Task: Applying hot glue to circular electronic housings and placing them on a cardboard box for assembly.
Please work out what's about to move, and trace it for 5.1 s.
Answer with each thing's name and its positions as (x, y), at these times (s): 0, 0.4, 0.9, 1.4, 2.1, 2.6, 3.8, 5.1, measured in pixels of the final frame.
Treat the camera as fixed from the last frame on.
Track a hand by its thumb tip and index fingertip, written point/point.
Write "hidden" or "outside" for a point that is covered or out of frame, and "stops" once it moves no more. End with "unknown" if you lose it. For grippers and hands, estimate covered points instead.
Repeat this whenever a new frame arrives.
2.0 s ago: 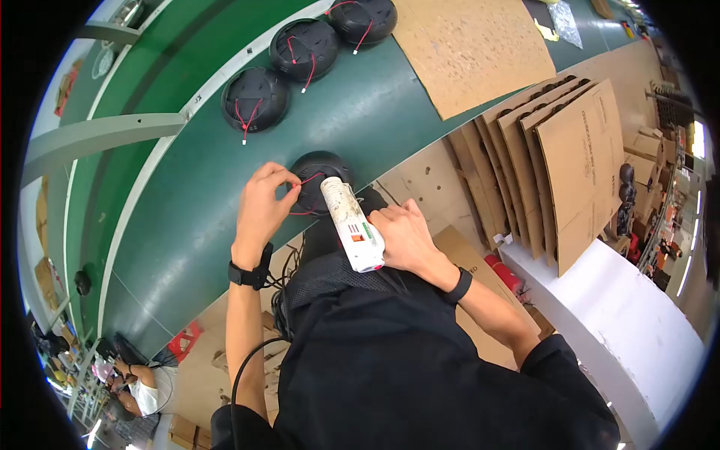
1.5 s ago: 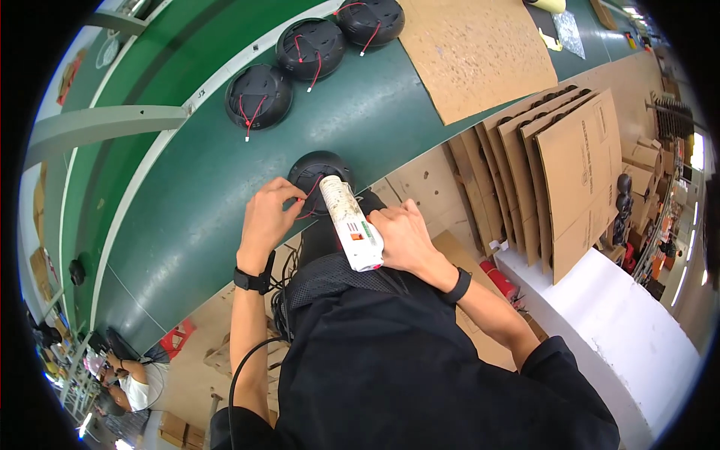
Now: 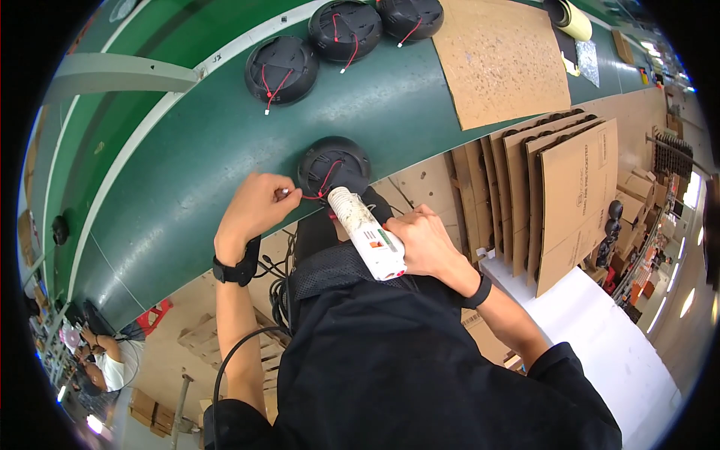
white hot glue gun: (367, 235) (371, 231) (380, 219) (476, 76) (472, 68) stops
round black housing with red wires: (334, 169) (334, 169) (334, 169) (334, 171) (251, 74) (272, 59) (249, 110) (269, 79)
round black housing with red wires: (281, 70) (281, 70) (281, 70) (281, 70) (281, 70) hidden (283, 105) (297, 87)
round black housing with red wires: (411, 15) (411, 15) (411, 15) (411, 15) (411, 15) (406, 8) (355, 38) (460, 98)
left hand: (299, 193)/(287, 200) (293, 207)/(284, 213) (290, 195)/(286, 204) (315, 216)/(298, 165) (278, 117)/(201, 74) (286, 111)/(228, 51) (283, 137)/(259, 124) (295, 121)/(260, 85)
right hand: (385, 253)/(392, 237) (387, 253)/(394, 233) (398, 243)/(398, 231) (470, 99)/(482, 86) (428, 45)/(457, 0) (403, 40)/outside (340, 79)/(373, 31) (432, 135)/(474, 100)

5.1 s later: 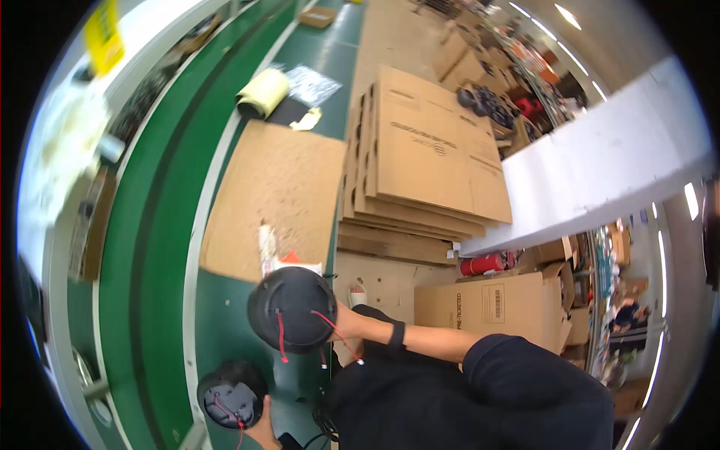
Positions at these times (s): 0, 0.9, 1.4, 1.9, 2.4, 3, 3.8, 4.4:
round black housing with red wires: (232, 400) (379, 187) (408, 79) (402, 70) (415, 75) (424, 68) (393, 70) (393, 70)
round black housing with red wires: (243, 376) (408, 194) (425, 93) (421, 86) (417, 81) (420, 76) stops
round black housing with red wires: hidden (471, 193) (465, 146) (457, 154) (431, 137) (429, 142) (444, 121) (454, 107)
round black housing with red wires: (292, 309) (483, 206) (479, 162) (478, 174) (444, 155) (442, 159) (450, 115) (441, 90)
left hand: (265, 399)/(231, 399) (412, 215)/(383, 202) (416, 100)/(406, 84) (403, 81)/(397, 68) (416, 88)/(410, 75) (425, 74)/(420, 56) (445, 92)/(453, 75) (438, 96)/(443, 80)
right hand: (311, 343)/(298, 294) (475, 218)/(477, 208) (468, 164)/(468, 162) (449, 172)/(459, 174) (423, 153)/(436, 154) (422, 156)/(430, 160) (437, 115)/(442, 119) (446, 110)/(463, 117)

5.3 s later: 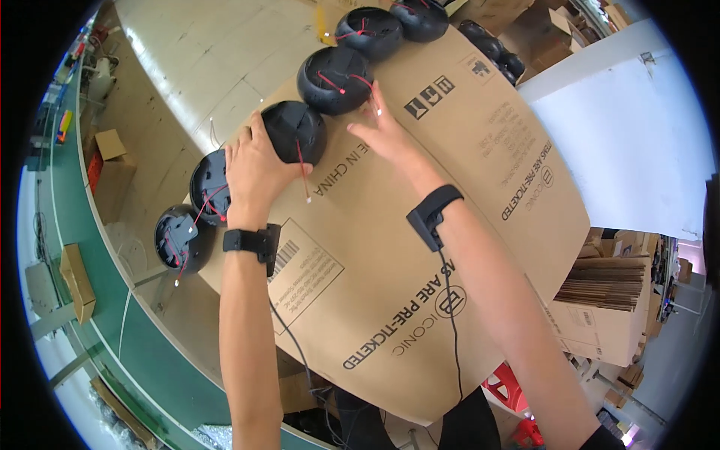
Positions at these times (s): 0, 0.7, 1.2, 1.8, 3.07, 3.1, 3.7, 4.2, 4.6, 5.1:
round black housing with red wires: (214, 187) (225, 169) (216, 193) stops
round black housing with red wires: (291, 134) (270, 138) stops
red plastic stool: (506, 388) (506, 388) (506, 388) (506, 388) (526, 444) (528, 445) outside stops
left hand: (303, 169)/(254, 112) (250, 187)/(214, 138) (413, 395)/(387, 361) (403, 367)/(397, 352) (510, 405)/(507, 402) (515, 404)/(510, 401) outside outside outside outside
right hand: (345, 126)/(375, 82) (418, 258)/(412, 232) (413, 259)/(407, 232) (489, 343)/(462, 337) outside outside outside outside outside outside

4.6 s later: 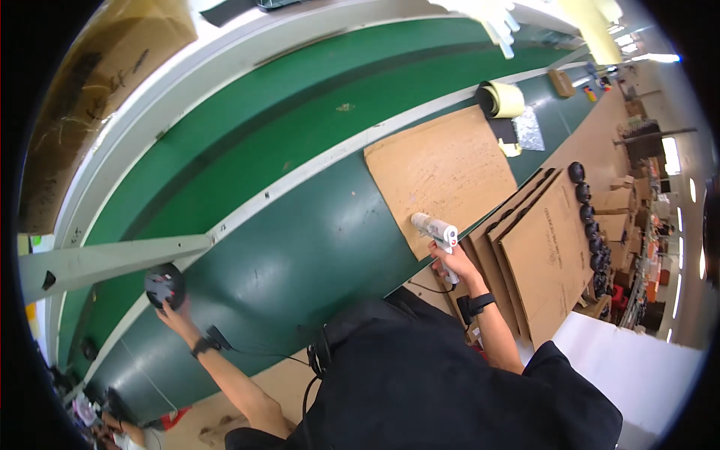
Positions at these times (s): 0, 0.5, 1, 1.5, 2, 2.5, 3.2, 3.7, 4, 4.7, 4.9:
white hot glue gun: (438, 233) (444, 236) (438, 246) (432, 279) (403, 292) (400, 292) (400, 291) (405, 288) (416, 282) (400, 301) (398, 302)
round black housing with red wires: (164, 286) (354, 273) (367, 270) stops
left hand: (166, 297)/(155, 297) (335, 278)/(321, 254) (350, 288)/(341, 288) (354, 249)/(351, 246) (354, 246)/(351, 246) (353, 248)/(351, 245) (351, 288)/(352, 283) (359, 303)/(350, 300) (364, 298)/(361, 297) (361, 261)/(358, 256) (361, 261)/(358, 257)
right hand: (432, 250)/(431, 249) (442, 255)/(436, 245) (430, 261)/(430, 251) (425, 299)/(422, 283) (407, 310)/(408, 295) (407, 309)/(407, 295) (406, 307)/(411, 294) (410, 311)/(410, 294) (427, 303)/(425, 291) (427, 315)/(429, 301) (426, 318)/(429, 303)

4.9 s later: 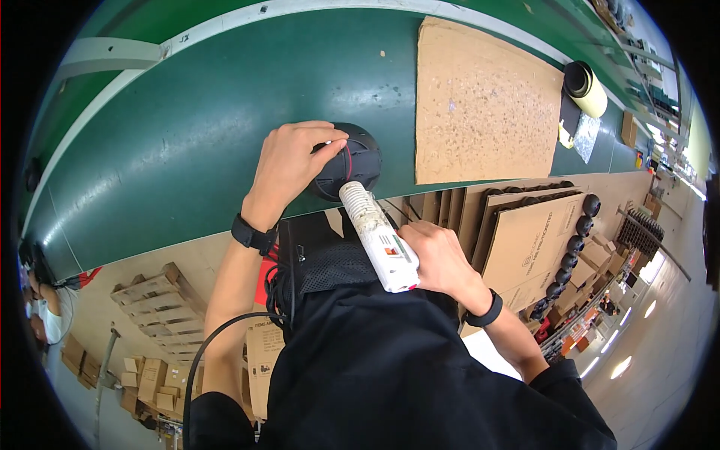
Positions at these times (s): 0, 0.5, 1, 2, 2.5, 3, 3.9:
white hot glue gun: (379, 237) (383, 239) (382, 240) (381, 242) (381, 241) (395, 239) (453, 106)
left hand: (342, 145)/(339, 137) (300, 187)/(296, 181) (317, 227)/(316, 220) (332, 155)/(328, 150) (327, 155)/(321, 150) (297, 201)/(294, 197) (324, 206)/(311, 125)
right hand: (395, 263)/(408, 246) (398, 262)/(416, 250) (398, 262)/(416, 249) (396, 268)/(405, 244) (397, 265)/(407, 244) (406, 273)/(410, 242) (444, 136)/(462, 114)

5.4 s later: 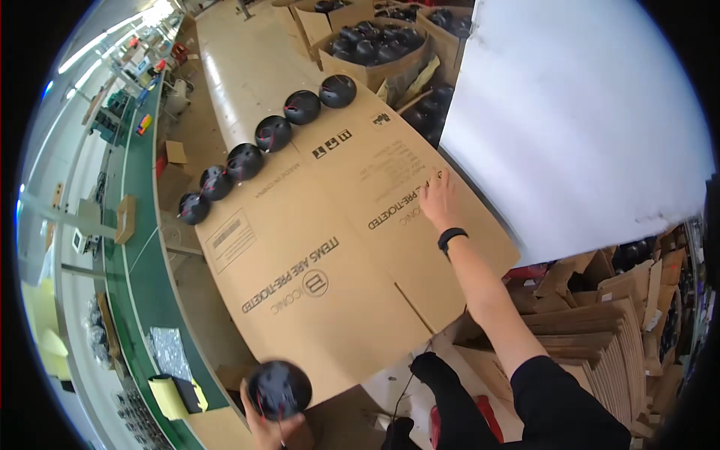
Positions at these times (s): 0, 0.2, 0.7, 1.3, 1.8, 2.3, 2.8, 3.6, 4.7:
round black housing with red wires: (279, 389) (306, 214) (357, 117) (361, 112) (361, 112) (361, 112) (361, 112) (361, 112) hidden
red plastic stool: (467, 422) (467, 422) (467, 422) (467, 422) (467, 422) (467, 422) (467, 422) (467, 422) (473, 435)
left hand: (304, 420)/(250, 381) (323, 245)/(283, 216) (377, 134)/(339, 126) (264, 185)/(255, 186) (291, 163)/(283, 155) (363, 146)/(354, 144) (373, 141)/(346, 131) outside outside
right hand: (425, 191)/(430, 178) (419, 201)/(427, 183) (422, 209)/(428, 188) stops

